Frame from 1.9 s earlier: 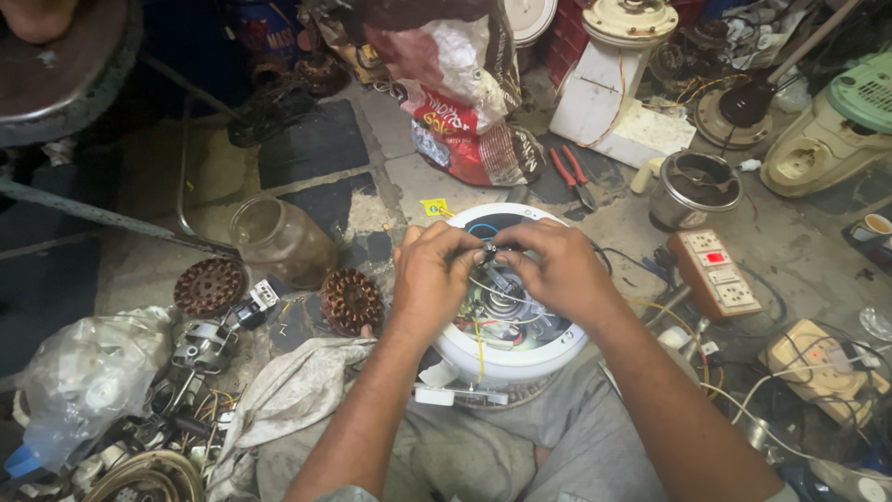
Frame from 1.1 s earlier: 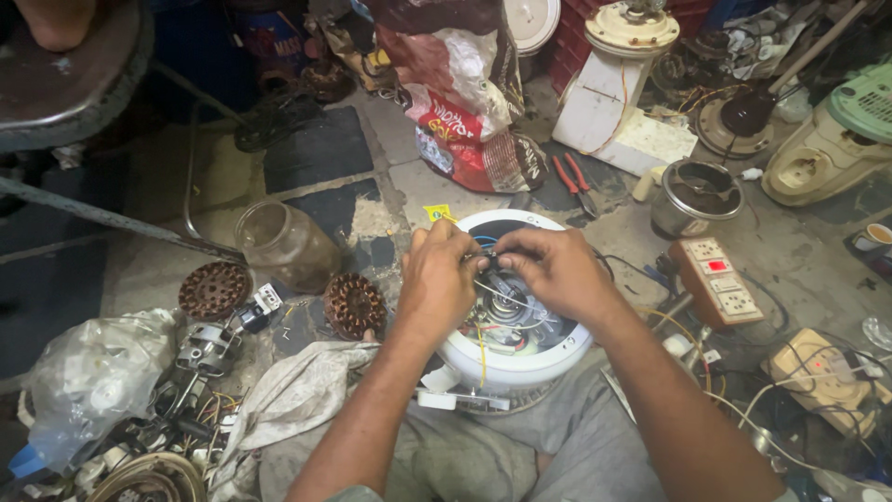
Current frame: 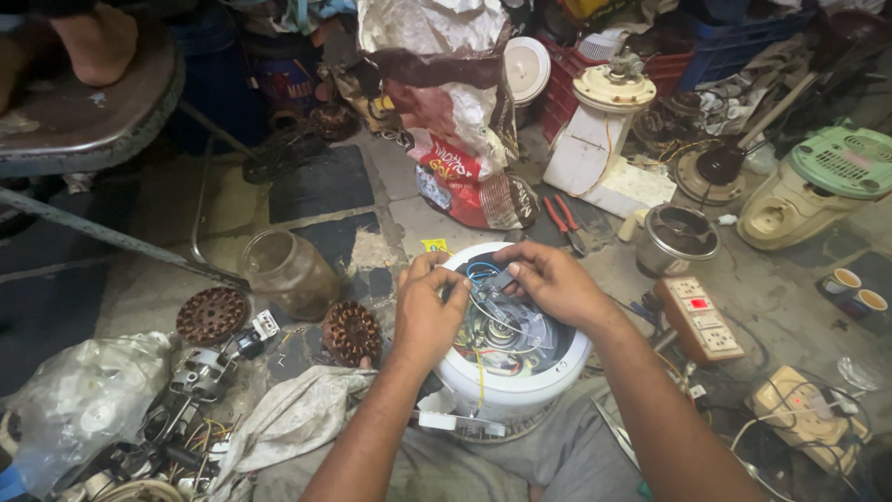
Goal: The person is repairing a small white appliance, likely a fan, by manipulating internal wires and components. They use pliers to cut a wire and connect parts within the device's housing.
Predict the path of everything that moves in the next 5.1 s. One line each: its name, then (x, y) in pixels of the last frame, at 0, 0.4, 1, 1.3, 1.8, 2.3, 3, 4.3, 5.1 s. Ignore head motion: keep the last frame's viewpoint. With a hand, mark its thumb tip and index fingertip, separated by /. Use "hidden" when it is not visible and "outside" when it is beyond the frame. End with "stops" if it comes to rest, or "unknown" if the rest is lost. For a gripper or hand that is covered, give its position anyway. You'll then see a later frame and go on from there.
green-handled long-nose pliers: (623, 441) (623, 441) (623, 441) (623, 441) (623, 441) (623, 441) (623, 441) (684, 357) (624, 368)
right hand: (511, 270)/(496, 261) (513, 274)/(496, 259) (534, 291)/(507, 239) (536, 291)/(506, 239) (521, 287)/(503, 245) (500, 296)/(495, 261) (504, 296)/(499, 270) (705, 412)/(705, 394) (653, 423)/(634, 399)

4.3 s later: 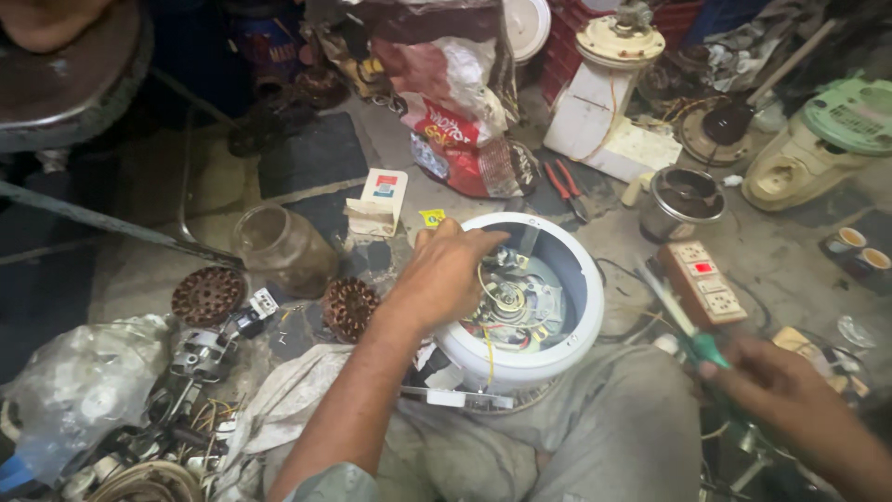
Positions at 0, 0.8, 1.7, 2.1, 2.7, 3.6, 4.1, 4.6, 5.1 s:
green-handled long-nose pliers: (694, 336) (633, 350) (566, 290) (565, 283) (566, 274) (558, 256) (551, 255) (578, 280) (555, 284)
left hand: (472, 279)/(502, 235) (502, 234)/(495, 230) (488, 229)/(477, 236) (494, 233)/(479, 239) (497, 227)/(483, 239) stops
right hand: (712, 389)/(711, 370) (660, 401)/(641, 378) (612, 334)/(576, 302) (605, 324)/(579, 299) (616, 313)/(583, 292) (613, 289)/(590, 267) (636, 282)/(601, 245) (642, 324)/(610, 295) (617, 328)/(599, 331)

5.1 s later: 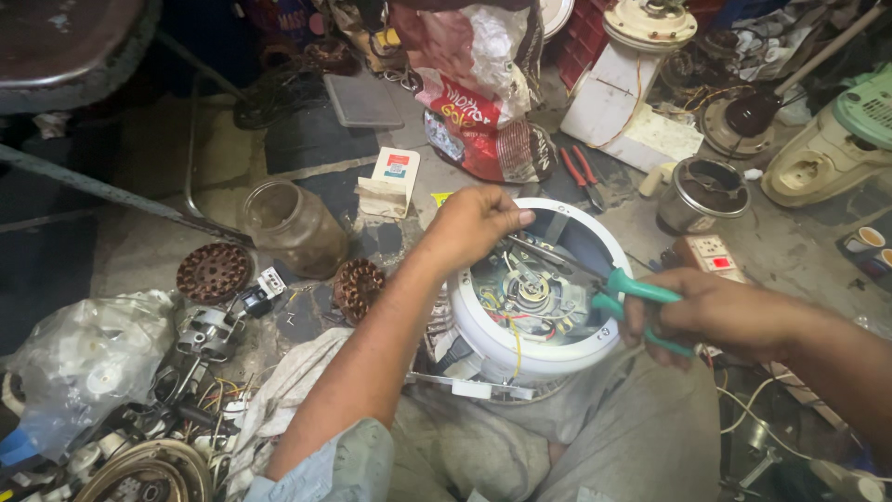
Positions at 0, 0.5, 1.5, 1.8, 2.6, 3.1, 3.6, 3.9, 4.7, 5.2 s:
green-handled long-nose pliers: (602, 284) (607, 253) (651, 288) (672, 299) (664, 350) (681, 355) (687, 347) (692, 333) (622, 279) (618, 281)
small black wired switch: (500, 244) (503, 240) (504, 232) (529, 236) (529, 236) (529, 236) (529, 236) (529, 236) (515, 239) (511, 229)
left hand: (528, 219)/(512, 223) (531, 216)/(514, 227) (518, 202)/(512, 224) (506, 183)/(503, 186) (575, 277)/(578, 265) (588, 311)/(585, 302) (586, 329)/(593, 309) (601, 395)/(597, 384) (526, 226)/(524, 222) (523, 212)/(512, 214)
right hand: (658, 331)/(637, 333) (671, 290)/(645, 260) (695, 335)/(673, 299) (702, 353)/(674, 325) (705, 420)/(679, 403) (717, 405)/(694, 383) (722, 405)/(695, 364) (721, 382)/(703, 347) (666, 332)/(643, 288) (650, 328)/(631, 300)

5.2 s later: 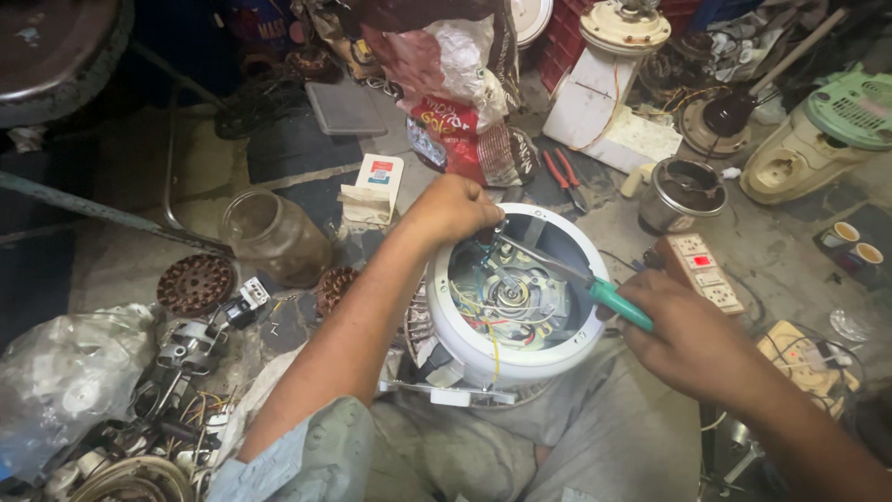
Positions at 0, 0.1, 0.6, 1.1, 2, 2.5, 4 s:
green-handled long-nose pliers: (591, 284) (589, 284) (580, 283) (574, 286) (571, 283) (578, 282) (574, 259)
left hand: (499, 217)/(488, 220) (497, 217)/(488, 220) (496, 215)/(492, 219) (502, 220)/(503, 227) (502, 218)/(504, 227) (497, 214)/(500, 222) (478, 214)/(487, 213)
right hand: (623, 330)/(604, 303) (622, 330)/(605, 300) (617, 327)/(595, 311) (609, 335)/(589, 317) (602, 332)/(576, 317) (615, 334)/(597, 324) (623, 306)/(586, 265)

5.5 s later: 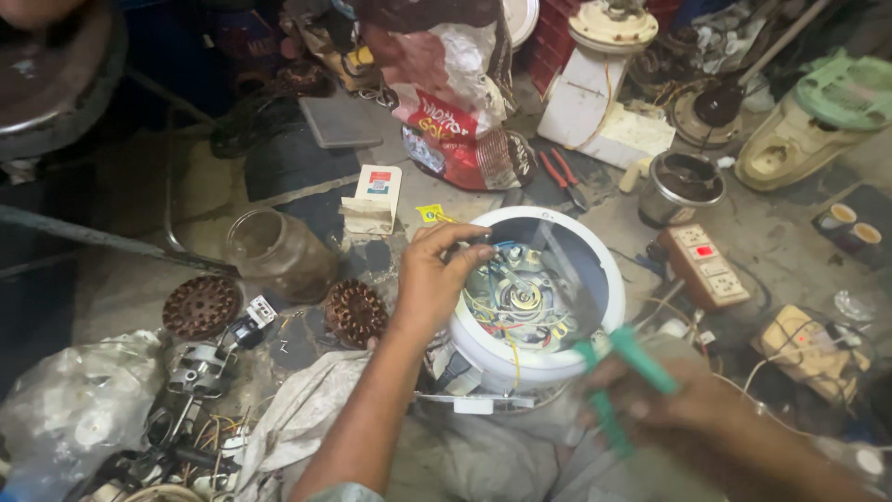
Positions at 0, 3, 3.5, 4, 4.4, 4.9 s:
green-handled long-nose pliers: (599, 363) hidden (677, 404) stops
small dark grey switch with metal terminals: hidden hidden hidden hidden (542, 229) (571, 241)

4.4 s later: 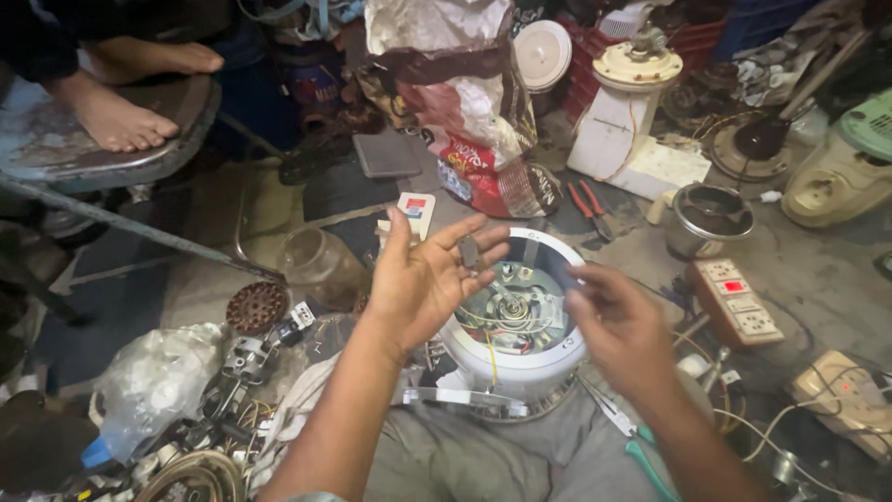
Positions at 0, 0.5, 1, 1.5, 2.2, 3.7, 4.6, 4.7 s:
small dark grey switch with metal terminals: (470, 252) (492, 263) (507, 266) (522, 257) (529, 252) (522, 249) stops
left hand: (387, 207)/(483, 217) (410, 216)/(498, 233) (490, 279)/(495, 261) (421, 288)/(411, 268) (442, 250)/(450, 242) (512, 263)/(506, 237) (425, 276)/(420, 252) (388, 289)/(385, 271)
right hand: (574, 304)/(574, 276) (503, 284)/(494, 245) (510, 283)/(519, 259) (525, 268)/(524, 245) (540, 255)/(528, 238) (543, 252)/(532, 239) (533, 261)/(527, 243) (530, 262)/(524, 244)

